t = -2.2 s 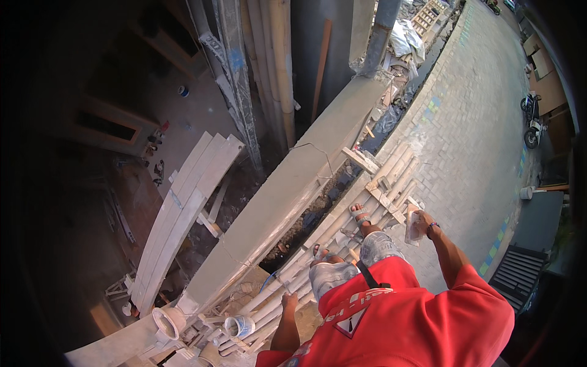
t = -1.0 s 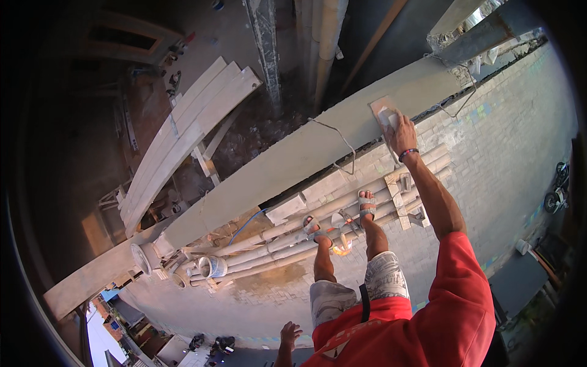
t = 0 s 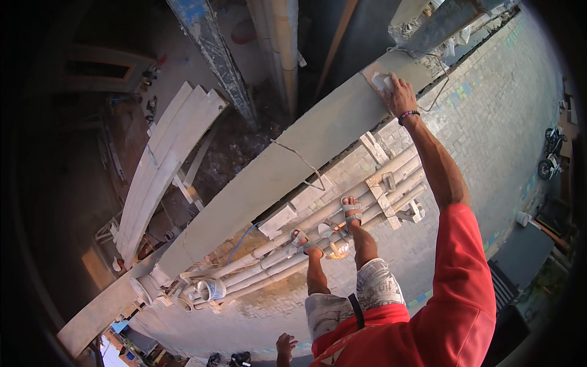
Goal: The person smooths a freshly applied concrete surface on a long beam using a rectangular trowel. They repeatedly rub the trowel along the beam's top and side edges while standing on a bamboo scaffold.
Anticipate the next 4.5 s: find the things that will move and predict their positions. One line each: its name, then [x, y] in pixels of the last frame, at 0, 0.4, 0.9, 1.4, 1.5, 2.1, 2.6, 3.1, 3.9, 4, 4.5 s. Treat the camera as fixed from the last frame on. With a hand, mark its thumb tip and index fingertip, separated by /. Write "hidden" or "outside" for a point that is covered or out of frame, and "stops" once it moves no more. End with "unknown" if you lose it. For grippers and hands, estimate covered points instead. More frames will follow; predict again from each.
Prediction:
rectangular trowel: [380, 83] [332, 118] [334, 127] [294, 190] [283, 175] [273, 166] [242, 188] [293, 155] [250, 187] [263, 197] [255, 201]
left hand: [288, 334]/[287, 332] [298, 325]/[296, 322] [293, 325]/[292, 322] [282, 322]/[283, 318] [278, 326]/[279, 322] [274, 325]/[276, 322] [273, 319]/[274, 316] [270, 320]/[271, 317] [266, 310]/[267, 306] stops
right hand: [387, 93]/[392, 78] [346, 126]/[345, 104] [346, 137]/[350, 117] [301, 201]/[306, 182] [290, 185]/[294, 167] [279, 179]/[281, 161] [255, 194]/[249, 178] [299, 166]/[301, 147] [263, 196]/[263, 179] [273, 202]/[273, 185] [264, 208]/[258, 193]

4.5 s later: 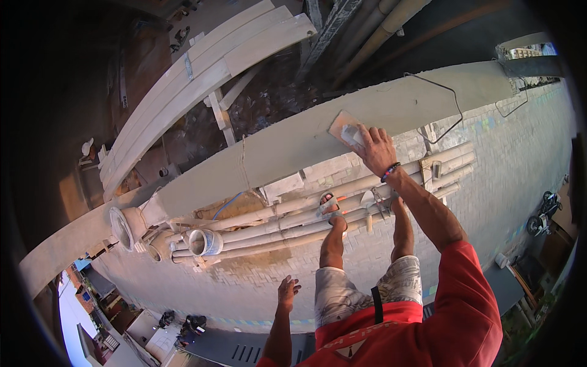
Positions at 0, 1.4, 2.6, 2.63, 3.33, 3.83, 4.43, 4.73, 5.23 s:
rectangular trowel: [349, 132] [423, 113] [403, 117] [393, 118] [416, 127] [355, 110] [360, 117] [424, 113] [384, 164]
left hand: [291, 280]/[290, 276] [294, 269]/[291, 263] [294, 265]/[292, 261] [294, 265]/[292, 261] [302, 266]/[298, 261] [298, 264]/[295, 259] [298, 257]/[295, 253] [297, 254]/[293, 249] [298, 258]/[296, 255]
right hand: [357, 144]/[360, 123] [421, 117]/[435, 106] [399, 130]/[412, 114] [394, 128]/[406, 112] [416, 135]/[427, 119] [365, 123]/[367, 103] [371, 132]/[375, 111] [423, 119]/[436, 108] [386, 176]/[396, 156]

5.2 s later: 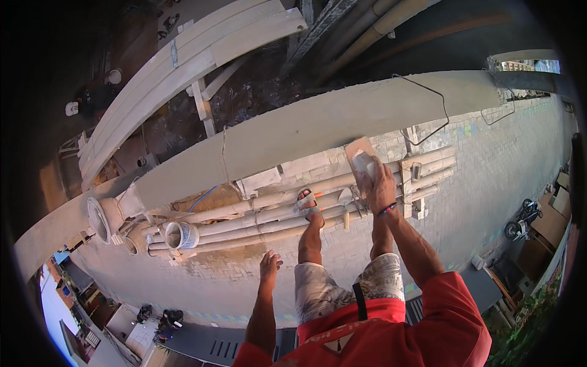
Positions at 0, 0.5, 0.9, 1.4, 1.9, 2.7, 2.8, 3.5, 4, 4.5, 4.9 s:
rectangular trowel: [363, 162] [304, 122] [372, 160] [345, 126] [368, 93] [363, 97] [379, 96] [351, 118] [394, 117] [397, 202] [447, 189]
left hand: [274, 254]/[272, 251] [276, 259]/[273, 254] [279, 262]/[277, 258] [282, 258]/[279, 254] [279, 253]/[276, 248] [281, 254]/[277, 250] [280, 256]/[277, 252] [278, 253]/[276, 249] [275, 250]/[272, 246] [262, 244]/[258, 239] [290, 207]/[283, 197]
right hand: [365, 175]/[376, 156] [312, 138]/[316, 115] [375, 173]/[382, 152] [349, 141]/[357, 119] [369, 100]/[381, 85] [368, 110]/[376, 90] [383, 105]/[392, 88] [357, 130]/[367, 111] [393, 127]/[406, 111] [404, 205]/[412, 192] [455, 195]/[447, 190]

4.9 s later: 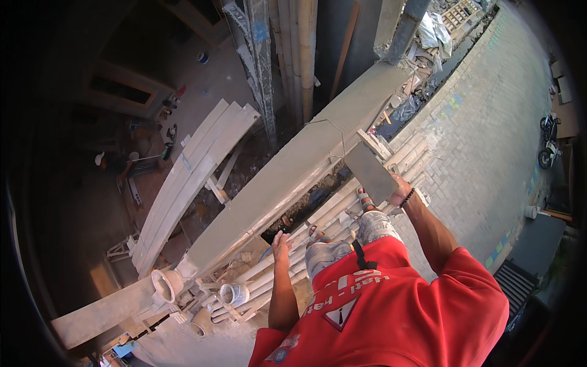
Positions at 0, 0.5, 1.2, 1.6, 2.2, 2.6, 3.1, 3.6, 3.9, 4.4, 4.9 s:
rectangular trowel: [371, 173] [375, 134] [360, 112] [350, 113] [342, 102] [338, 110] [353, 116] [350, 100] [353, 122] [338, 130] [342, 128]
bent metal rod clamp: [340, 133] [340, 133] [340, 133] [340, 133] [340, 133] [340, 133] [340, 133] [340, 133] [340, 133] [327, 125] [304, 147]
left hand: [284, 235]/[281, 231] [299, 267]/[298, 265] [321, 279]/[318, 279] [316, 272]/[310, 271] [324, 267]/[321, 268] [328, 271]/[325, 272] [325, 271]/[321, 272] [328, 253]/[323, 255] [333, 239]/[326, 236] [348, 143]/[342, 131] [327, 167]/[320, 155]
right hand: [380, 173]/[371, 174] [379, 139]/[383, 127] [363, 120]/[366, 107] [355, 120]/[357, 107] [345, 108]/[348, 94] [344, 116]/[345, 103] [359, 122]/[361, 108] [359, 104]/[360, 91] [359, 128]/[359, 115] [347, 140]/[346, 126] [351, 134]/[351, 120]

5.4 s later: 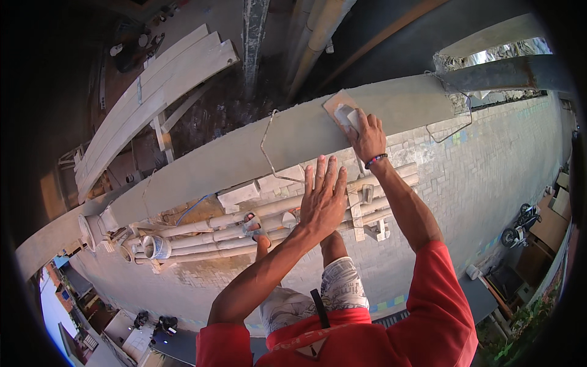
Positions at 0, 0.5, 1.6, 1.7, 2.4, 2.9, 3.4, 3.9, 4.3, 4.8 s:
rectangular trowel: [344, 113] [371, 96] [302, 226] [291, 231] [245, 250] [229, 249] [216, 212] [218, 171] [318, 187] [410, 247]
bent metal rod clamp: [265, 154] [265, 154] [280, 164] [275, 159] [271, 171] stops
left hand: [341, 197]/[339, 166] [346, 163]/[331, 136] [285, 236]/[292, 221] [270, 232]/[279, 219] [228, 229]/[236, 225] [211, 232]/[217, 229] [216, 206]/[222, 204] [244, 202]/[254, 199] [236, 206]/[243, 199] [231, 196]/[232, 189]
right hand: [352, 129]/[360, 109] [377, 108]/[386, 91] [309, 244]/[323, 215] [299, 248]/[312, 219] [259, 266]/[256, 239] [242, 263]/[234, 236] [225, 226]/[219, 195] [225, 182]/[223, 150] [322, 200]/[340, 173] [407, 241]/[413, 246]

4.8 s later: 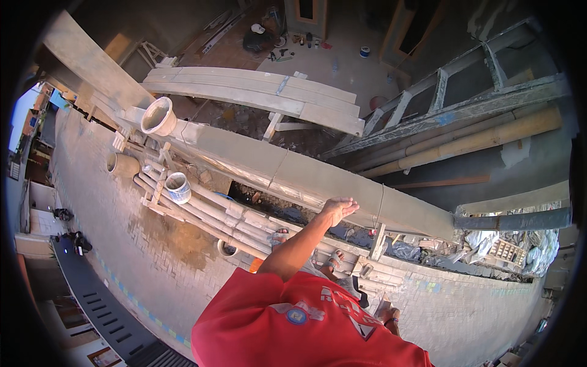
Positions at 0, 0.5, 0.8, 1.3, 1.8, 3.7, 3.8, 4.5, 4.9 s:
rectangular trowel: [384, 312] [390, 278] [383, 282] [387, 292] [383, 292] [385, 278] [387, 280] [392, 280] [388, 284]
left hand: [351, 203]/[350, 201] [334, 207]/[336, 206] [329, 217]/[330, 214] [343, 218]/[344, 217] [338, 231]/[341, 230] [331, 226]/[335, 223] [331, 226]/[335, 223] [334, 228]/[338, 226] [324, 224]/[328, 231]
right hand: [385, 307]/[386, 312] [392, 278]/[394, 279] [382, 281]/[389, 280] [387, 291]/[389, 292] [384, 293]/[386, 295] [387, 277]/[388, 279] [387, 277]/[388, 279] [392, 277]/[394, 282] [390, 281]/[392, 284]

